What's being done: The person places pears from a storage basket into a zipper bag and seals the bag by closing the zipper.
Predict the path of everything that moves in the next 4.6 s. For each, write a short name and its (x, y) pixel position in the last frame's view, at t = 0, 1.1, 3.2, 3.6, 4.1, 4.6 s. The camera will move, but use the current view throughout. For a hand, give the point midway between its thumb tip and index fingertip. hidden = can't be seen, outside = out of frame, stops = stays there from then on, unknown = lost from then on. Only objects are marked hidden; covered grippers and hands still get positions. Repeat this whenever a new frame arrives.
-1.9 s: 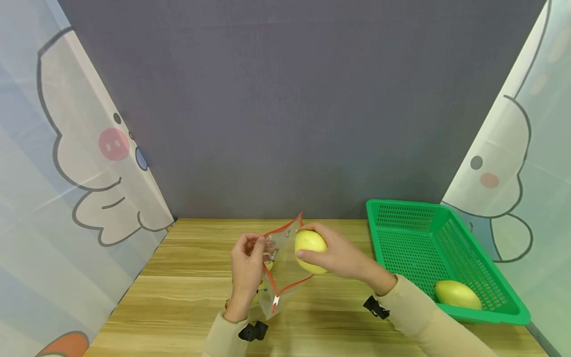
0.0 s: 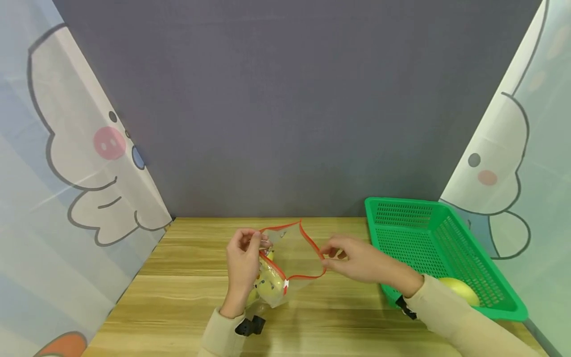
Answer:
yellow pear: (458, 292) (458, 292) (443, 280) (432, 272) (417, 266) (403, 258)
right hand: (321, 264) (406, 252) (431, 275) (420, 266) (404, 260) (389, 252)

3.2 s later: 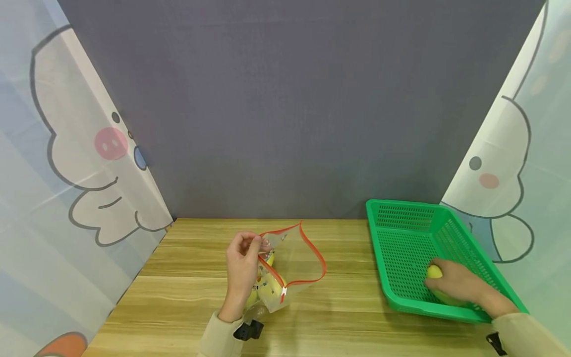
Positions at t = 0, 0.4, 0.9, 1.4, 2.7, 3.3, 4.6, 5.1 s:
yellow pear: (444, 284) (433, 275) (418, 269) (403, 260) (365, 242) (353, 236) (329, 243) (322, 246)
right hand: (433, 278) (422, 269) (406, 263) (390, 254) (351, 236) (338, 231) (313, 238) (306, 241)

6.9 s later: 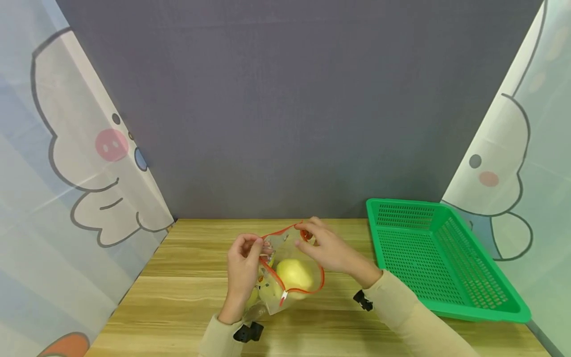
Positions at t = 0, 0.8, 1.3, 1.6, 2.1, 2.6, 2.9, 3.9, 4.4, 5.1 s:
clear zipper bag with red seal: (284, 271) (284, 273) (285, 275) (285, 276) (279, 269) (275, 271) (285, 267) (295, 263) (304, 266) (303, 263)
yellow pear: (269, 289) (268, 288) (268, 289) (268, 288) (271, 286) (275, 285) (277, 284) (291, 282) (300, 284) (302, 285)
yellow pear: (294, 278) (291, 286) (291, 286) (290, 286) (291, 286) (288, 286) (295, 262) (321, 272) (330, 274) (329, 268)
left hand: (259, 243) (258, 243) (261, 248) (259, 252) (284, 309) (275, 308) (262, 271) (244, 230) (253, 234) (247, 234)
right hand: (293, 238) (300, 234) (298, 239) (298, 238) (298, 238) (304, 236) (314, 232) (357, 233) (367, 232) (359, 220)

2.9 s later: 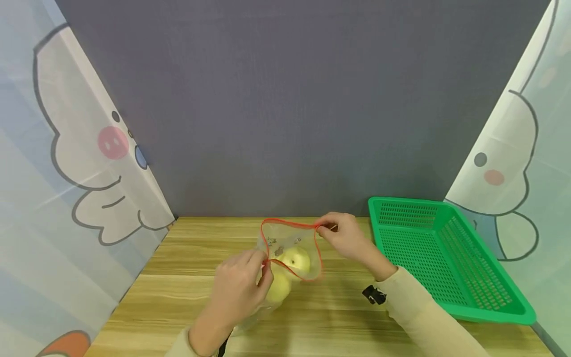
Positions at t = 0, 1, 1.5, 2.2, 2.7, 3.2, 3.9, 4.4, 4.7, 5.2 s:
clear zipper bag with red seal: (285, 268) (295, 263) (304, 266) (303, 264) (301, 265) (301, 270) (298, 271) (301, 270) stops
yellow pear: (277, 285) (292, 283) (301, 285) (303, 286) (305, 286) (303, 288) stops
yellow pear: (295, 263) (322, 273) (331, 274) (330, 269) (327, 274) (336, 257) (336, 254) (333, 263) (331, 268) (327, 276)
left hand: (262, 272) (244, 230) (254, 234) (247, 234) (246, 230) (246, 230) (246, 231) (247, 236) stops
right hand: (316, 232) (359, 233) (369, 232) (361, 221) (290, 229) (254, 227) (248, 228) (253, 233) (257, 233) (271, 233)

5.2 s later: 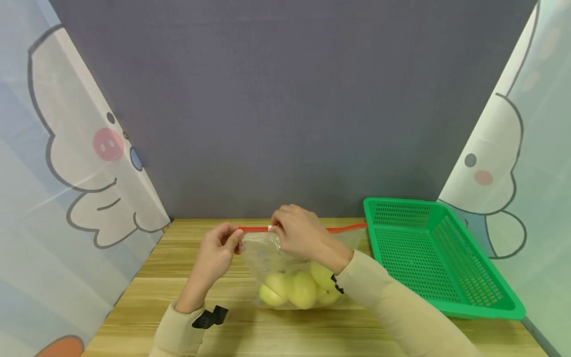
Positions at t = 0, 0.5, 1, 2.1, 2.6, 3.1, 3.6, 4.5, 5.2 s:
left hand: (240, 238) (254, 233) (254, 234) (251, 234) stops
right hand: (268, 233) (266, 233) (270, 233) (300, 230) (307, 230) (318, 230) (326, 231) (338, 233) (345, 232)

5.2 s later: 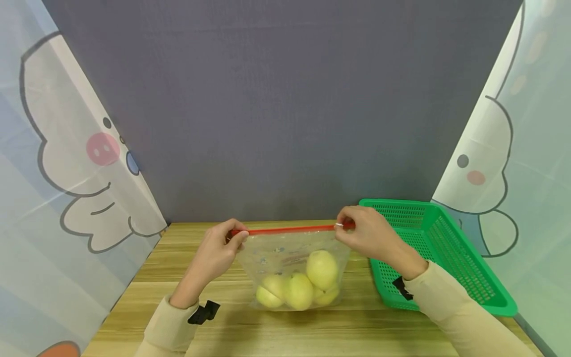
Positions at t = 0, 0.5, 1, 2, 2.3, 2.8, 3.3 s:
clear zipper bag with red seal: (297, 269) (297, 269) (297, 268) (295, 248) (299, 220) (304, 243) hidden
yellow pear: (299, 292) (299, 290) (299, 291) (295, 269) (298, 238) (302, 249) hidden
yellow pear: (322, 270) (322, 269) (321, 269) (321, 253) (321, 225) (326, 244) hidden
left hand: (245, 238) (245, 237) (245, 238) (251, 210) (258, 191) (259, 238) unknown
right hand: (340, 232) (346, 231) (352, 231) (345, 209) (347, 191) (353, 233) unknown

